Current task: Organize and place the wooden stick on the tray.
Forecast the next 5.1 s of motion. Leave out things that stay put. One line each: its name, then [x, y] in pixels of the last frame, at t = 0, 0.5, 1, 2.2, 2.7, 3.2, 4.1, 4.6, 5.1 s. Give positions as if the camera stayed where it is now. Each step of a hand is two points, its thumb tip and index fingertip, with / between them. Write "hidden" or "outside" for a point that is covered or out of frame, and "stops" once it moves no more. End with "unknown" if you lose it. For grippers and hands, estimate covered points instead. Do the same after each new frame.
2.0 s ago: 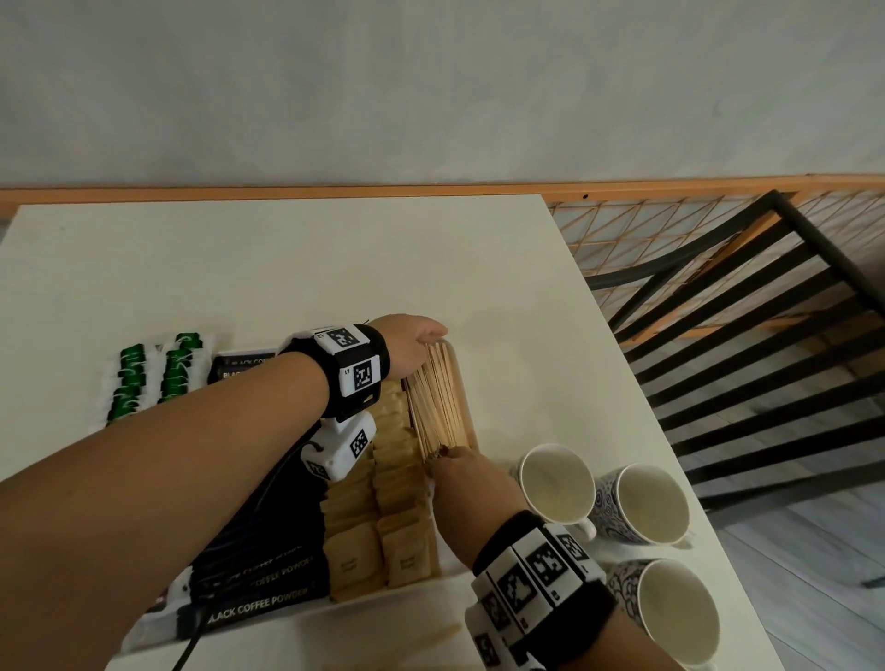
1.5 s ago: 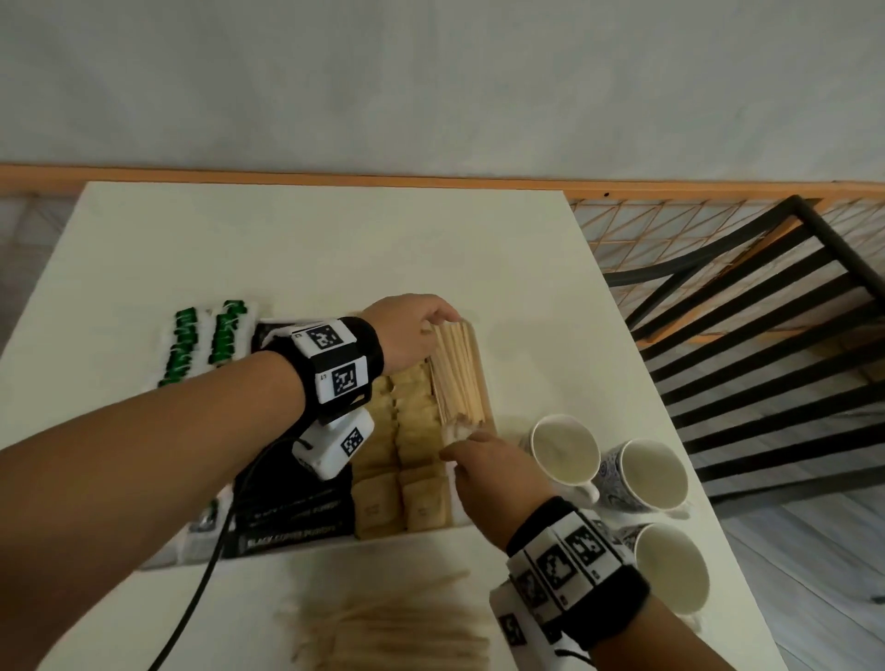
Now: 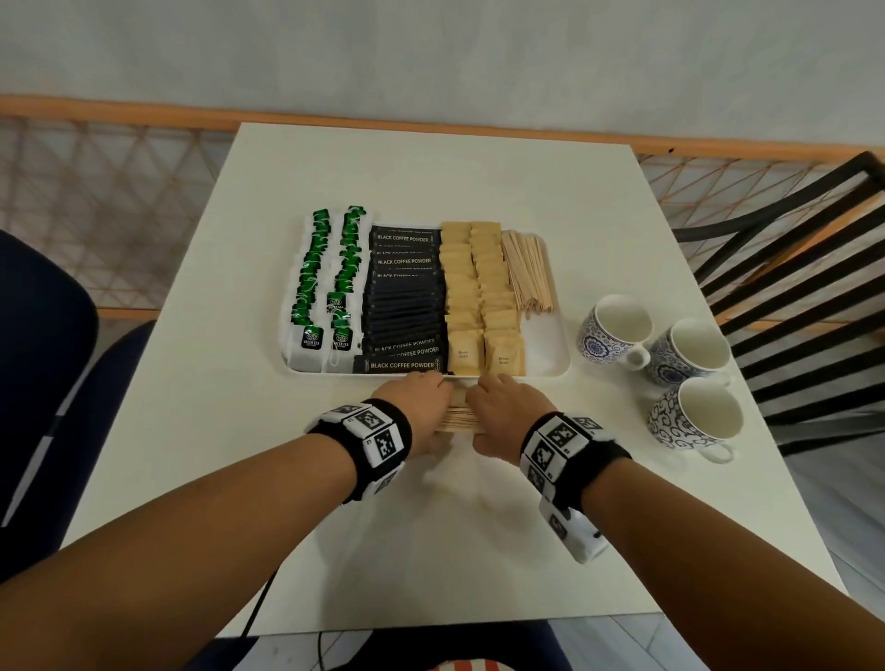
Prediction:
bunch of wooden stir sticks: [459, 418] [460, 412] [464, 416] [459, 322] [464, 365] [467, 389] [472, 425] hidden hidden
left hand: [447, 435]/[446, 396] [457, 422]/[448, 395] [458, 429]/[460, 398] [465, 372]/[465, 372] [496, 392]/[496, 383] [537, 390]/[543, 402] [458, 402]/[501, 351] [546, 395]/[527, 396] [543, 369]/[512, 376]
right hand: [476, 432]/[473, 404] [471, 423]/[467, 399] [473, 425]/[467, 401] [526, 257]/[508, 251] [453, 299]/[451, 329] [432, 368]/[429, 386] [462, 428]/[463, 426] [501, 434]/[489, 423] [466, 404]/[467, 401]

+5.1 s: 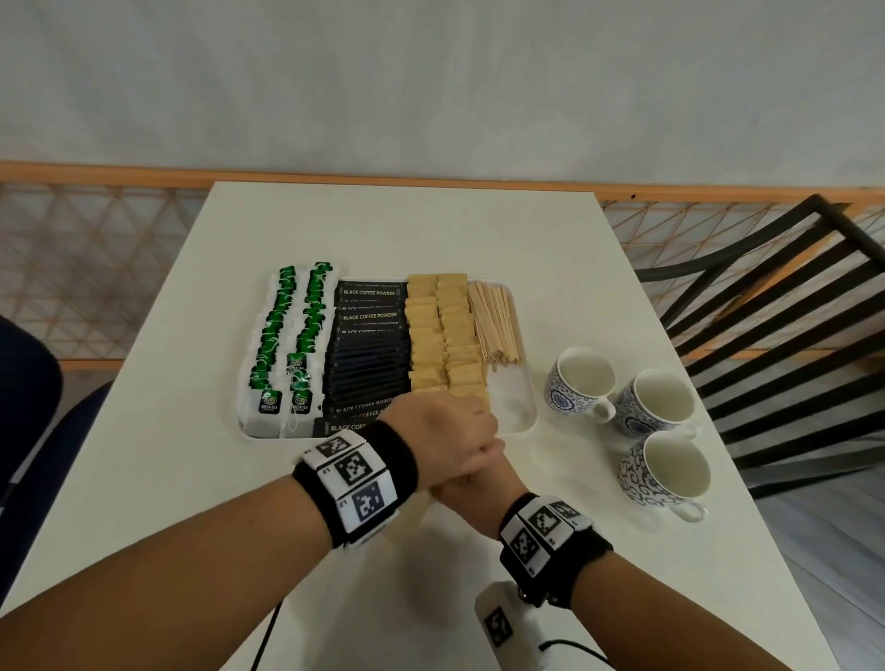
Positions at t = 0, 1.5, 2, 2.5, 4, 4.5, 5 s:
bunch of wooden stir sticks: hidden [501, 360] [501, 362] [510, 379] [509, 390] stops
left hand: [497, 435]/[468, 442] [505, 347]/[493, 358] [476, 338]/[478, 343] [495, 337]/[529, 320] [515, 343]/[528, 349] [506, 335]/[525, 342] [495, 328]/[521, 333]
right hand: [426, 470]/[427, 466] [486, 382]/[511, 351] [503, 392]/[513, 356] [493, 447]/[506, 407] [531, 427]/[518, 421] [519, 443]/[500, 443] [517, 441]/[496, 441]

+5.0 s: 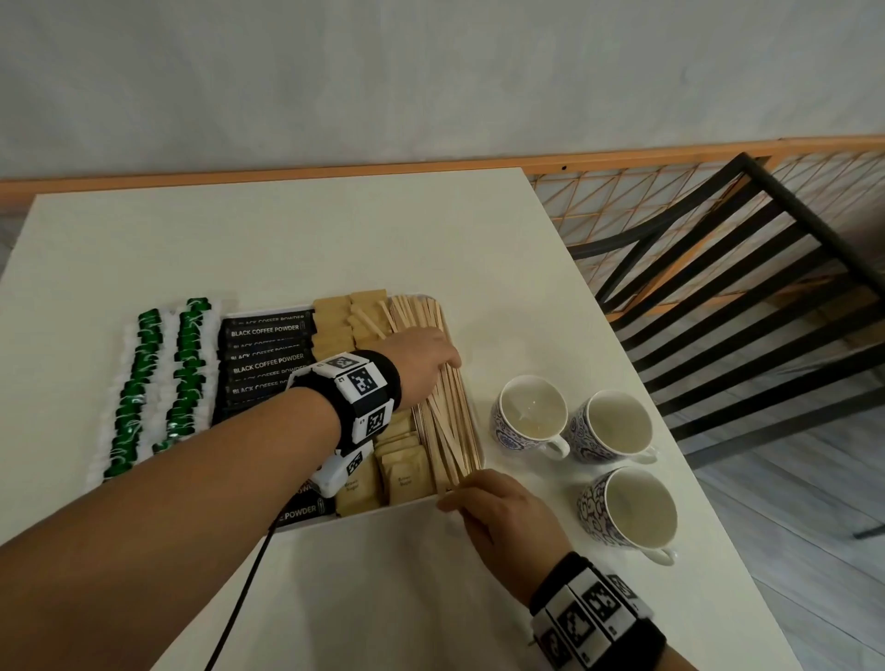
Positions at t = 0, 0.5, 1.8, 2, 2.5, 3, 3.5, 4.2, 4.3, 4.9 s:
left hand: [425, 360]/[457, 359] [372, 339]/[401, 317] [383, 321]/[406, 276] [381, 315]/[402, 272] [235, 464]/[245, 438] [366, 478]/[384, 450] [411, 437]/[416, 360] [167, 461]/[164, 413] [88, 507]/[73, 467] [108, 553]/[109, 534]
right hand: [463, 508]/[439, 510] [483, 485]/[472, 484] [473, 489]/[466, 483] [471, 489]/[463, 468] [448, 500]/[472, 459] [444, 489]/[470, 458] [479, 479]/[480, 427] [485, 481]/[481, 449] [485, 475]/[480, 457] [476, 471]/[468, 449]

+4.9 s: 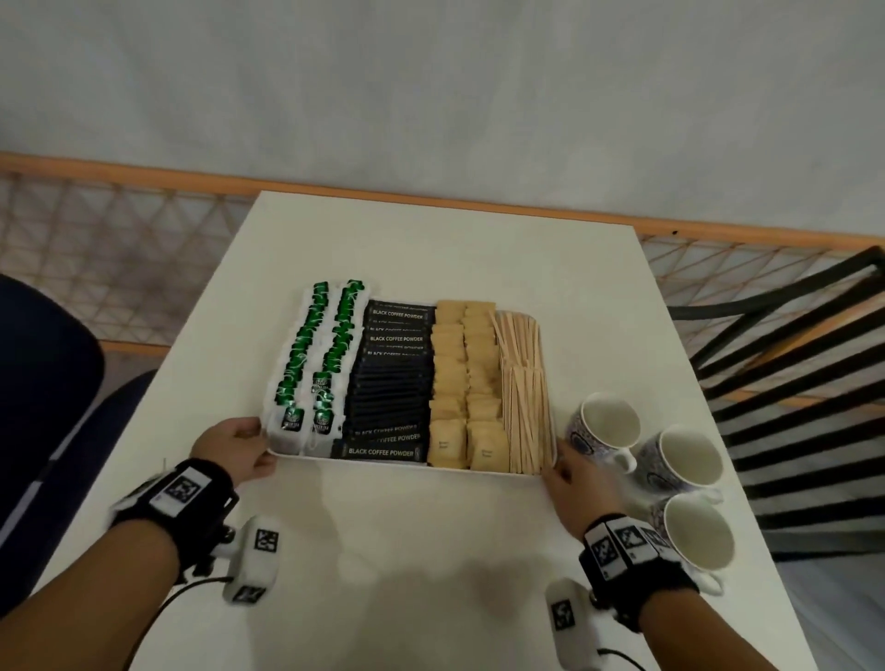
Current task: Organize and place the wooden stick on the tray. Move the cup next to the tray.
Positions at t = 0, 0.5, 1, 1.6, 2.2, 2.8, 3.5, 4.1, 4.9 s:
bunch of wooden stir sticks: [517, 340] [507, 329] [479, 260] [470, 224] stops
bunch of wooden stir sticks: [527, 418] [516, 402] [482, 314] [474, 270] stops
white tray of sachets: [411, 383] [403, 370] [387, 290] [387, 250] stops
blue patterned white cup: [604, 429] [604, 429] [604, 429] [604, 429] [604, 429] [604, 429] [606, 425] [523, 356] [447, 229]
blue patterned white cup: [680, 463] [680, 463] [680, 463] [680, 463] [680, 463] [680, 463] [693, 462] [645, 340] [519, 217]
left hand: [263, 444]/[263, 433] [258, 435]/[263, 421] [263, 332]/[262, 321] [280, 287]/[279, 282] [275, 305]/[290, 308] [539, 427]/[522, 386] [619, 453]/[594, 383] [546, 389]/[521, 333] [461, 257]/[449, 209]
right hand: [549, 462]/[543, 444] [539, 452]/[538, 428] [498, 348]/[501, 334] [494, 301]/[494, 292] [490, 334]/[516, 323] [677, 382]/[662, 359] [711, 495]/[715, 496] [662, 351]/[663, 366] [534, 232]/[535, 243]

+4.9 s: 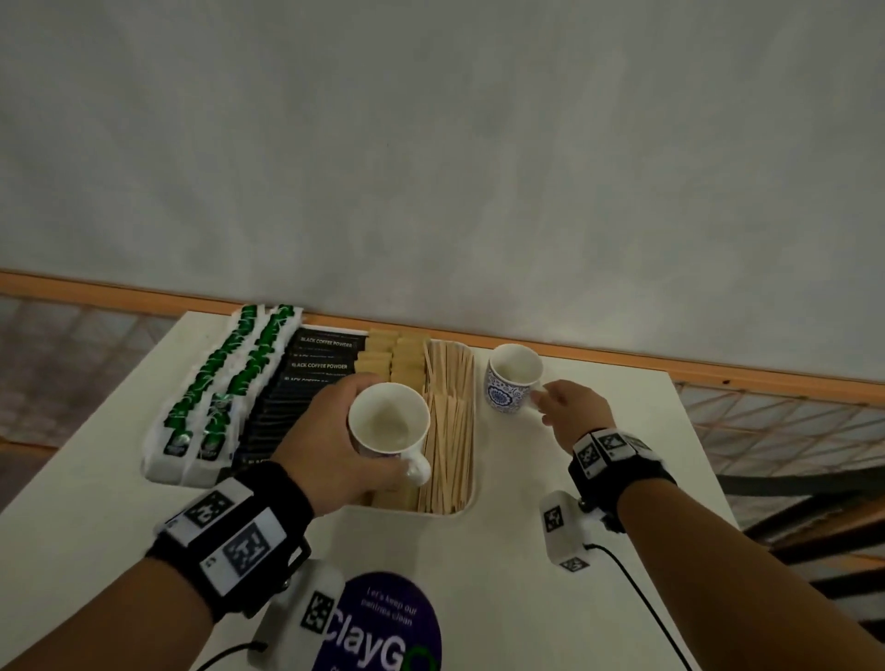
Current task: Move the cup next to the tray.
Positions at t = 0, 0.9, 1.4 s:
blue patterned white cup: [389, 425] [447, 417] [518, 397]
blue patterned white cup: [512, 378] [508, 354] [508, 354]
left hand: [410, 468]/[395, 390] [472, 457]/[453, 383] [548, 429]/[518, 369]
right hand: [534, 390]/[537, 402] [528, 369]/[540, 367] [541, 431]/[552, 420]

